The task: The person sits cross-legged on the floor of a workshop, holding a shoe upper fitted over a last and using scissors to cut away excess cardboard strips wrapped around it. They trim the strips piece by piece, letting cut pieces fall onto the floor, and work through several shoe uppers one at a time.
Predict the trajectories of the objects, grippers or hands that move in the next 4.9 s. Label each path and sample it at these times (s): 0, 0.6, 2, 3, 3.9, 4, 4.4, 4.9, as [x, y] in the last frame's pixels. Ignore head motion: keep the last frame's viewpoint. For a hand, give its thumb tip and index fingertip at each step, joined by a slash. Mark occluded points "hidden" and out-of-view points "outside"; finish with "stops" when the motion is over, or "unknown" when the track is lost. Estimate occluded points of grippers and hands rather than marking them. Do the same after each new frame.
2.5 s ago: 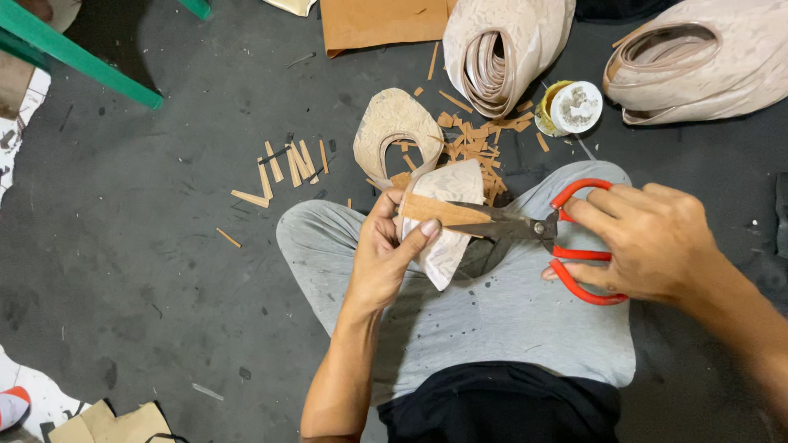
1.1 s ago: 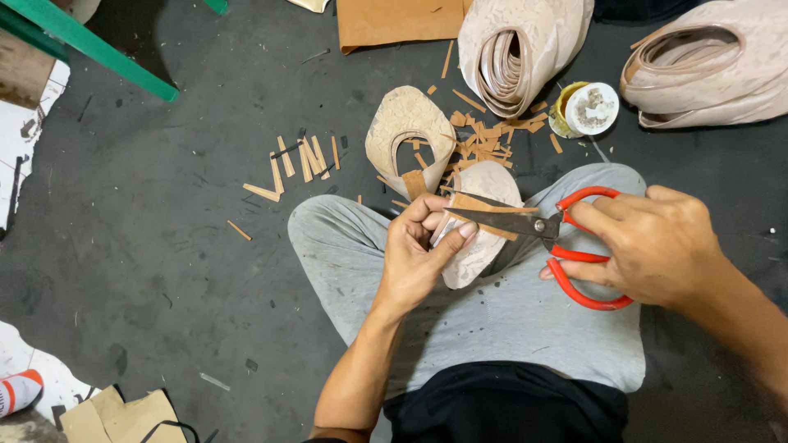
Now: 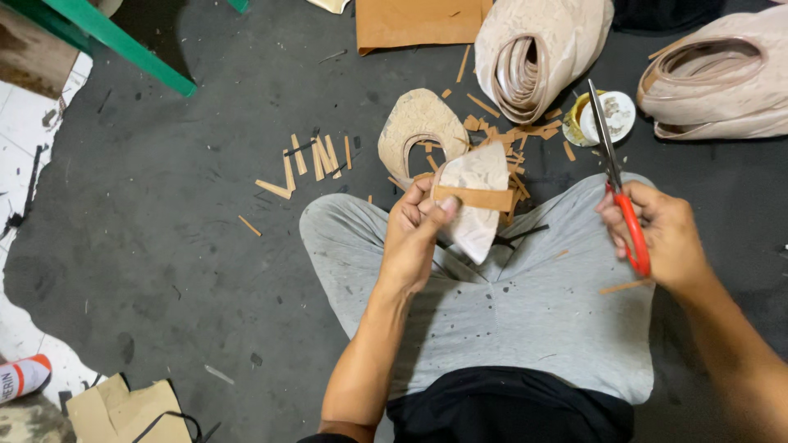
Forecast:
red-handled scissors: [617, 187] [591, 188] [478, 152] [456, 163] [549, 222] [550, 223] [582, 230] [563, 241]
beige shoe upper with tan strip: [473, 201] [517, 69] [528, 51] stops
beige shoe upper with tan strip: [421, 135] [421, 135] [412, 158] [340, 98] [459, 193] [457, 193] [456, 188] [486, 197]
left hand: [453, 202]/[451, 177] [502, 151]/[505, 138] [421, 134]/[417, 147] [332, 111]/[336, 108] [463, 210]/[444, 176] [463, 210]/[443, 174] [455, 213]/[443, 181] [471, 239]/[467, 201]
right hand: [604, 213]/[600, 214] [572, 195]/[580, 207] [456, 154]/[472, 150] [428, 169]/[435, 175] [532, 265]/[584, 235] [536, 267]/[585, 235] [565, 277]/[600, 226] [583, 284]/[605, 227]

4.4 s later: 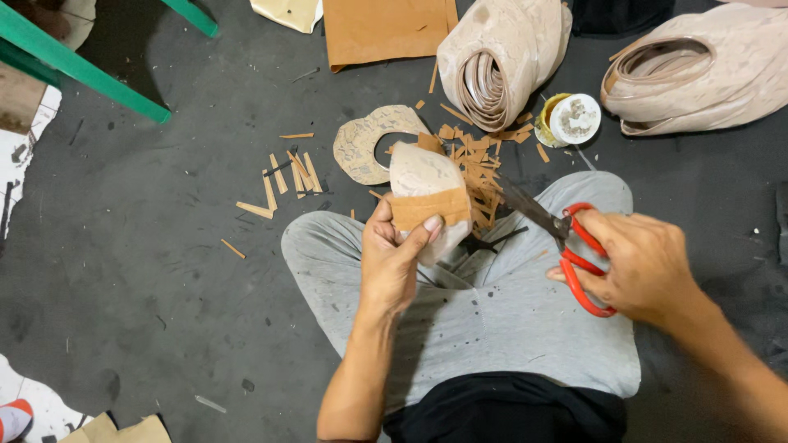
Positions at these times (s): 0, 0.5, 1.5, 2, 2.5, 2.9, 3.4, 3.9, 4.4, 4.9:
red-handled scissors: [560, 229] [544, 241] [544, 242] [538, 238] [555, 223] [545, 171] [552, 183] [542, 222] [540, 219] [558, 227]
beige shoe upper with tan strip: [428, 199] [454, 207] [447, 209] [449, 219] [458, 205] [488, 232] [471, 239] [455, 212] [454, 226] [435, 231]
left hand: [436, 221]/[422, 190] [453, 246]/[446, 208] [452, 239]/[447, 213] [464, 238]/[462, 214] [468, 233]/[459, 202] [426, 228]/[406, 195] [464, 223]/[461, 218] [444, 217]/[438, 195] [446, 223]/[442, 207] [428, 218]/[419, 201]
right hand: [548, 276]/[578, 224] [566, 282]/[582, 224] [562, 290]/[585, 239] [551, 281]/[578, 233] [551, 252]/[571, 232] [523, 227]/[528, 209] [531, 212]/[549, 184] [547, 255]/[583, 219] [553, 249]/[584, 213] [562, 274]/[588, 219]

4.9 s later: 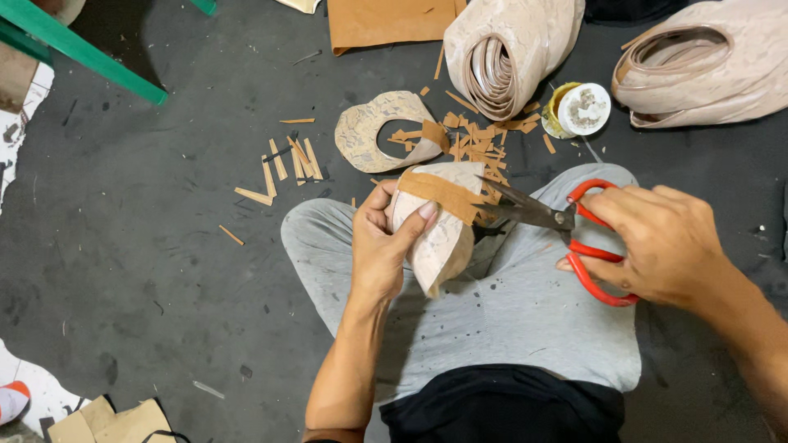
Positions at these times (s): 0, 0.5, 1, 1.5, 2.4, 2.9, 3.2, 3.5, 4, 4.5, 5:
red-handled scissors: [563, 220] [546, 226] [548, 226] [544, 225] [553, 217] [539, 221] [549, 211] [594, 162] [570, 176] [576, 171] [562, 168]
beige shoe upper with tan strip: [438, 221] [455, 215] [450, 214] [467, 199] [457, 201] [467, 230] [470, 226] [493, 114] [502, 45] stops
beige shoe upper with tan strip: [385, 129] [385, 129] [385, 129] [385, 129] [385, 129] [385, 129] [385, 129] [385, 129] [385, 129] [384, 136] [414, 158]
left hand: [431, 209]/[422, 191] [444, 218]/[434, 197] [437, 215]/[432, 194] [447, 214]/[448, 197] [445, 209]/[438, 184] [460, 222]/[466, 199] [452, 216]/[459, 198] [442, 125]/[448, 132] [473, 130]/[475, 113] [424, 149]/[398, 128] [393, 169]/[399, 153]
right hand: [565, 267]/[593, 213] [553, 270]/[579, 216] [554, 274]/[593, 233] [554, 270]/[583, 224] [542, 258]/[572, 222] [552, 252]/[580, 210] [562, 242]/[592, 211] [574, 173]/[581, 173] [550, 188]/[560, 187] [557, 182]/[564, 182] [550, 179]/[558, 181]

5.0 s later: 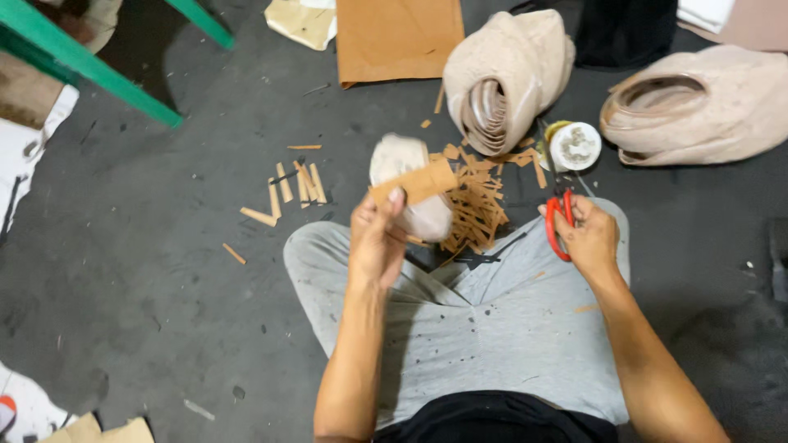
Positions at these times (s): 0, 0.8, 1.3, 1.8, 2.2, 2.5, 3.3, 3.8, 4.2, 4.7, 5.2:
red-handled scissors: [557, 199] [523, 252] [518, 247] [555, 247] [556, 252] [544, 257] [543, 255] [564, 234] [544, 214] [562, 216] [550, 229]
beige shoe upper with tan strip: [411, 187] [417, 214] [426, 224] [425, 213] [446, 227] [453, 233] [442, 235] [451, 226] [486, 254] [440, 231] [438, 220]
left hand: [393, 195]/[400, 181] [436, 226]/[423, 198] [447, 232]/[430, 205] [432, 226]/[428, 198] [446, 245]/[453, 206] [449, 246]/[457, 216] [461, 254]/[469, 233] [468, 249]/[466, 221] [436, 250]/[429, 241] [444, 238]/[440, 219] [437, 228]/[425, 209]
right hand: [546, 210]/[553, 212] [513, 293]/[547, 259] [508, 287]/[548, 258] [540, 290]/[568, 254] [559, 295]/[587, 242] [549, 304]/[575, 249] [551, 298]/[584, 258] [546, 267]/[555, 236] [528, 255]/[527, 233] [540, 251]/[571, 223] [555, 275]/[583, 217]

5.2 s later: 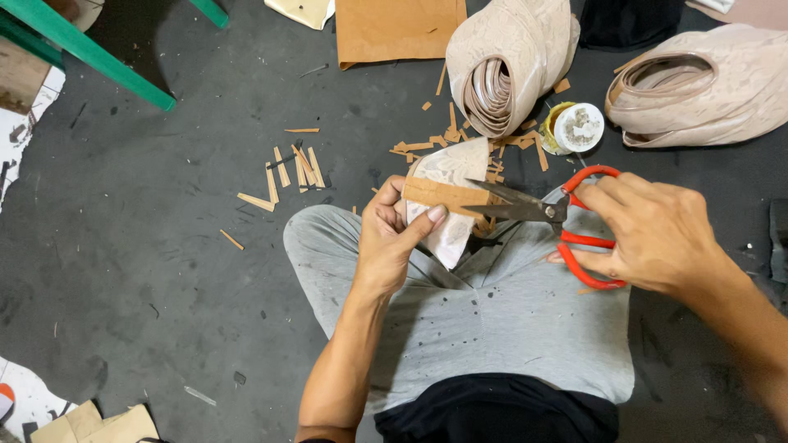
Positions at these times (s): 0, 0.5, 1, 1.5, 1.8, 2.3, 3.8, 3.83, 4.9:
red-handled scissors: [553, 213] [545, 220] [541, 221] [534, 221] [558, 205] [537, 223] [592, 157] [598, 152] [573, 176]
beige shoe upper with tan strip: [447, 197] [454, 201] [462, 201] [468, 210] [459, 195] [466, 213] [481, 94] [482, 91] [505, 59]
left hand: [440, 211]/[428, 192] [448, 213]/[438, 194] [459, 219]/[449, 200] [468, 227]/[454, 206] [458, 218]/[447, 195] [466, 228]/[463, 205] [459, 172]/[460, 152] [456, 167]/[459, 144] [490, 141]/[497, 99]
right hand: [557, 258]/[587, 200] [549, 269]/[584, 215] [550, 272]/[584, 222] [548, 266]/[579, 222] [559, 251]/[583, 209] [547, 271]/[571, 217] [555, 169]/[570, 157] [558, 169]/[573, 159] [542, 184]/[553, 180]

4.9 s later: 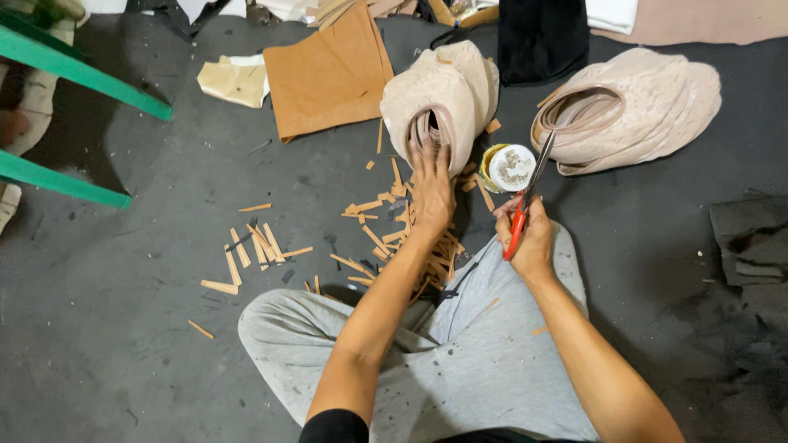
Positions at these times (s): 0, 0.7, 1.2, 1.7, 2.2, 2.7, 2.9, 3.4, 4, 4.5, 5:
red-handled scissors: [527, 199] [521, 201] [516, 200] [546, 187] [560, 179] [561, 182] [551, 178] [527, 185] [508, 197] [510, 198] [521, 196]
stack of beige shoe uppers with tan strips: hidden [63, 311] [63, 311] [118, 308] [122, 294] [85, 286] [40, 337] [265, 433] [280, 424] stops
left hand: [444, 177]/[441, 138] [460, 161]/[445, 98] [410, 185]/[414, 136] [199, 299]/[167, 295] [228, 224]/[157, 238] [154, 266]/[116, 253] [119, 367]/[87, 341] [293, 386]/[283, 386] [319, 424]/[307, 405] [311, 430]/[308, 408] outside
right hand: [499, 212]/[510, 207] [495, 211]/[503, 206] [495, 211]/[503, 206] [527, 199]/[534, 189] [544, 195]/[554, 190] [549, 201]/[558, 194] [539, 196]/[547, 189] [517, 202]/[523, 184] [498, 214]/[507, 201] [496, 217]/[504, 207] [505, 213]/[512, 201]

